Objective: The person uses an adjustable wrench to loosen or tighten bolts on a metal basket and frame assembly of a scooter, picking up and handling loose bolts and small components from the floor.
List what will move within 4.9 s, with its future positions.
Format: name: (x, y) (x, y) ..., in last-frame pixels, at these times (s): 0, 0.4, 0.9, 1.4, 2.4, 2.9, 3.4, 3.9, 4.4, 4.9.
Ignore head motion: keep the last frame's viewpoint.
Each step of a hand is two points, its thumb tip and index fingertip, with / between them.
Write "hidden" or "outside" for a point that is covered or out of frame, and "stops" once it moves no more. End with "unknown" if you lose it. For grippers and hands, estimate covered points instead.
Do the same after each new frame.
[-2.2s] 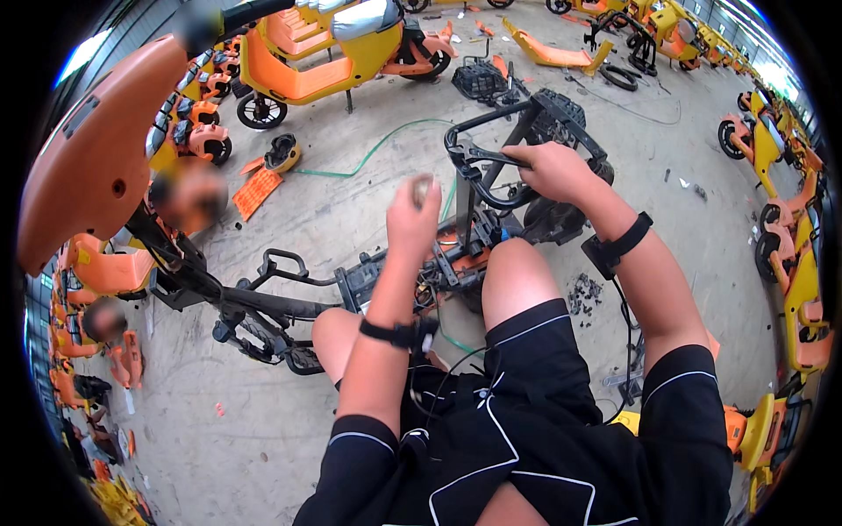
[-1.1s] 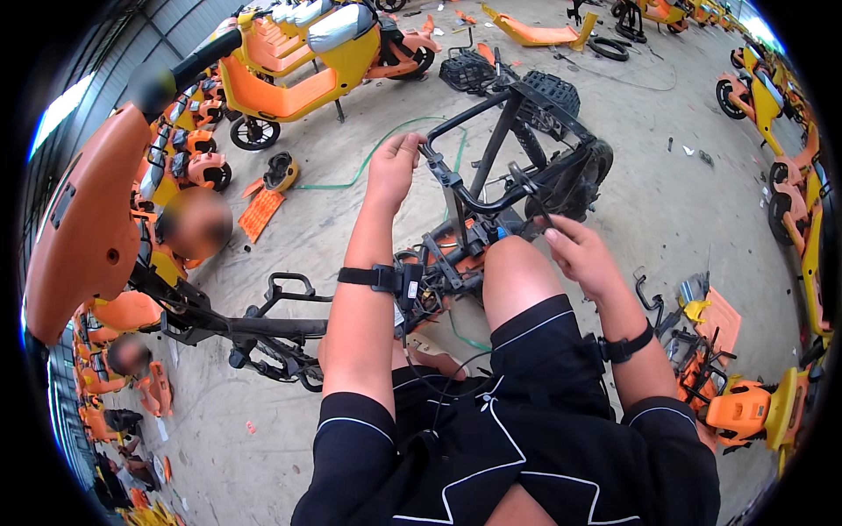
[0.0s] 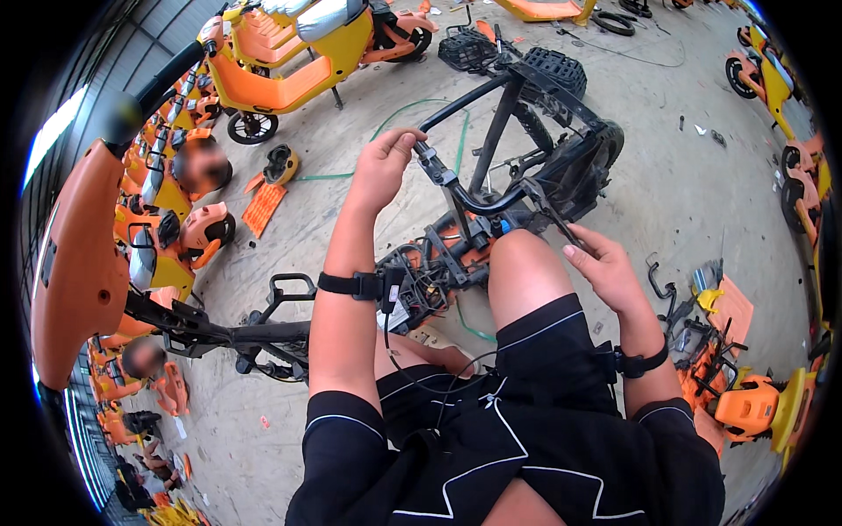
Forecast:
adjustable wrench: (555, 217) (555, 217) (520, 206) (470, 151) (463, 146) (462, 156) (463, 159) (461, 162) (455, 167) (453, 173)
left hand: (414, 138)/(424, 142) (415, 137)/(420, 140) (418, 139)/(423, 143) (428, 147)/(432, 146) stops
right hand: (567, 250)/(565, 229) (566, 252)/(565, 229) (539, 239)/(536, 218) (499, 175)/(497, 154) (491, 162)/(488, 143) (487, 171)/(491, 161) (483, 160)/(492, 183) (484, 163)/(489, 187) (480, 171)/(482, 195) (471, 178)/(472, 202)

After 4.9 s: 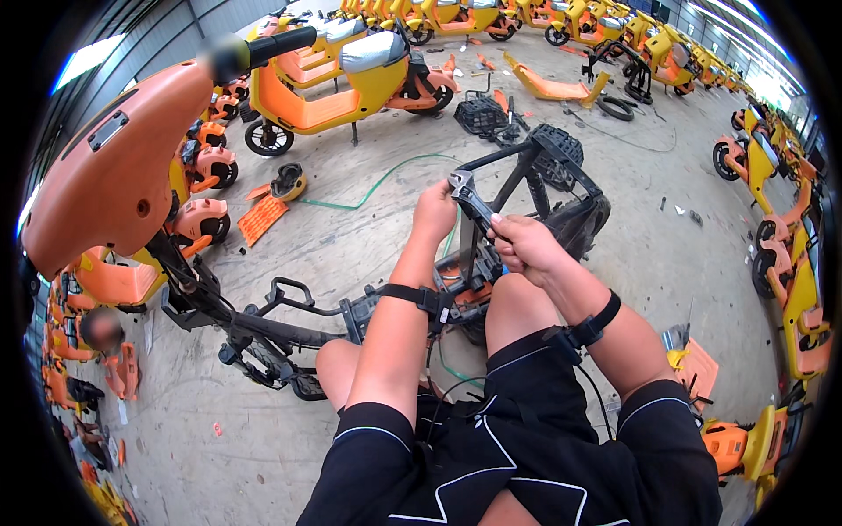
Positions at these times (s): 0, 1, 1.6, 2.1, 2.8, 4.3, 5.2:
adjustable wrench: (482, 210) (498, 205) (510, 189) (536, 142) (474, 153) stops
left hand: (452, 194)/(459, 187) (462, 196)/(466, 192) (462, 192)/(467, 189) (468, 187)/(467, 186) (465, 189)/(468, 190) (427, 208)/(438, 210) (468, 184)/(463, 189)
right hand: (495, 217)/(492, 236) (505, 215)/(514, 224) (523, 201)/(522, 193) (531, 161)/(529, 153) (474, 163)/(469, 155) (470, 167)/(469, 166) (472, 169)/(470, 166)

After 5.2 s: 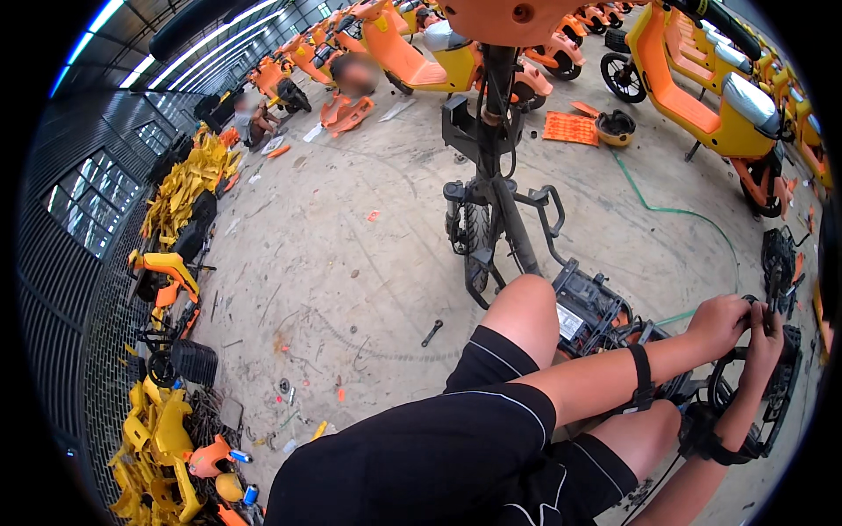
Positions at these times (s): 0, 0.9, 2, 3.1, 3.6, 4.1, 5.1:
adjustable wrench: (767, 308) (774, 317) (761, 326) stops
right hand: (757, 310)/(757, 305) (778, 330)/(778, 322) (764, 334)/(764, 331) (766, 337)/(764, 336) (762, 334)/(759, 329) (765, 333)/(762, 330) (765, 326)/(761, 327)

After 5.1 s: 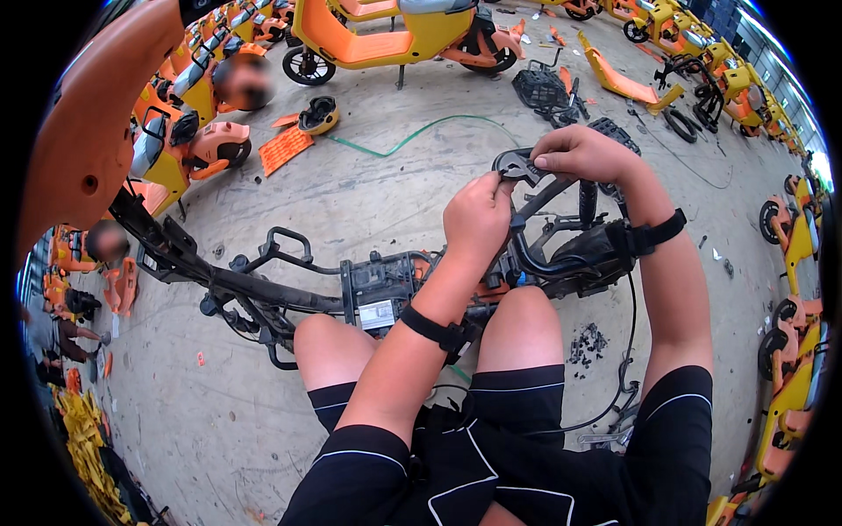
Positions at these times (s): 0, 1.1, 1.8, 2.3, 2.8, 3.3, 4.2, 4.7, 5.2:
adjustable wrench: (537, 164) (523, 182) (525, 186) (529, 187) (540, 189) (536, 198) (555, 187) (547, 180) (545, 177)
small metal screwdriver bit: (501, 180) (481, 176) (484, 183) (487, 184) hidden hidden (509, 176) stops
left hand: (511, 182)/(503, 187) (490, 181)/(485, 185) (497, 182)/(491, 188) (497, 184)/(495, 186) (510, 183)/(508, 186) (513, 184)/(514, 178) (513, 188)/(509, 184) stops
right hand: (538, 164)/(537, 167) (520, 195)/(544, 185) (521, 199)/(547, 195) (526, 201)/(550, 199) (531, 199)/(560, 208) (526, 203)/(554, 226) (547, 200)/(574, 200) (541, 201)/(564, 186) (547, 189)/(561, 174)

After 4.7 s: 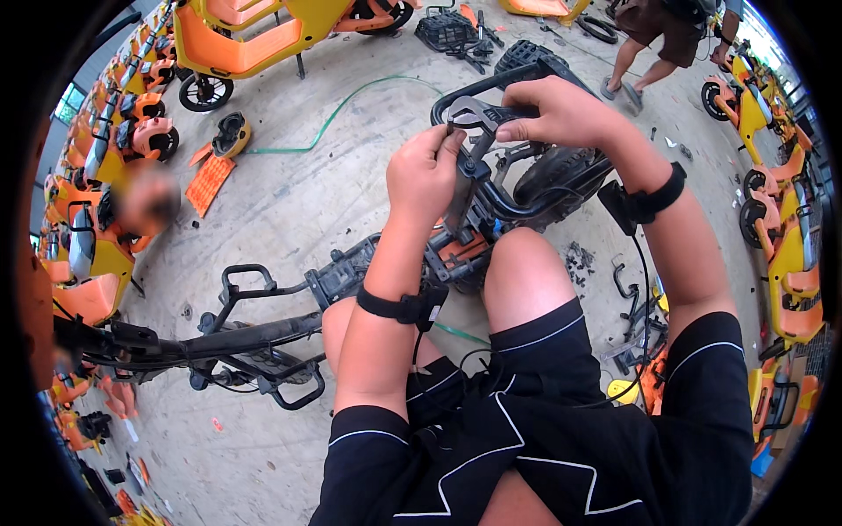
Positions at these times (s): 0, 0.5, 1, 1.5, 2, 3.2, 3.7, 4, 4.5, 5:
adjustable wrench: (497, 117) (492, 114) (485, 106) (479, 113) (483, 117) (489, 125) (490, 124) (489, 128) (480, 141) (512, 59)
right hand: (499, 140)/(515, 117) (499, 127)/(508, 106) (501, 111)/(499, 94) (491, 120)/(492, 107) (489, 122)/(489, 109) (495, 133)/(506, 118) (496, 134)/(513, 126) (493, 136)/(516, 133) (483, 153)/(508, 163) (518, 59)/(518, 102)

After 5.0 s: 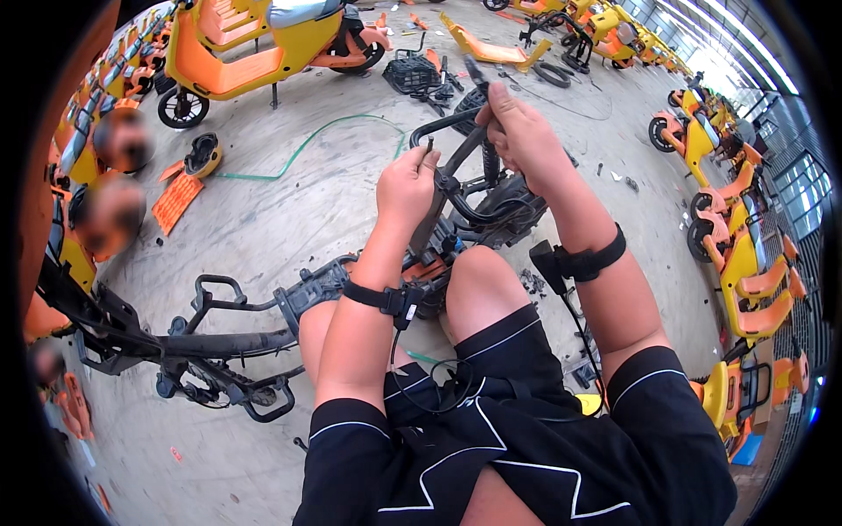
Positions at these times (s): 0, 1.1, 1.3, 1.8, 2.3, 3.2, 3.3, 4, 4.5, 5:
adjustable wrench: (485, 95) (500, 135) (499, 135) (497, 133) (491, 137) (507, 179) (497, 161) (455, 151) (457, 153) (488, 180)
small metal screwdriver bit: (429, 147) (442, 166) (434, 165) (433, 164) (438, 165) (445, 167) (444, 166) (415, 155) (435, 172) (444, 169)
left hand: (437, 154)/(431, 158) (439, 163)/(444, 167) (437, 165)/(442, 170) (443, 173)/(442, 173) (447, 177)/(442, 177) (447, 180)/(447, 178) (447, 179)/(448, 178) (413, 159)/(414, 154) (447, 176)/(448, 170) (452, 175)/(449, 172)
right hand: (490, 94)/(487, 128) (491, 147)/(487, 152) (490, 150)/(485, 153) (489, 150)/(481, 153) (484, 154)/(479, 155) (505, 195)/(508, 187) (491, 183)/(494, 178) (448, 166)/(455, 160) (450, 168)/(460, 163) (490, 198)/(495, 181)

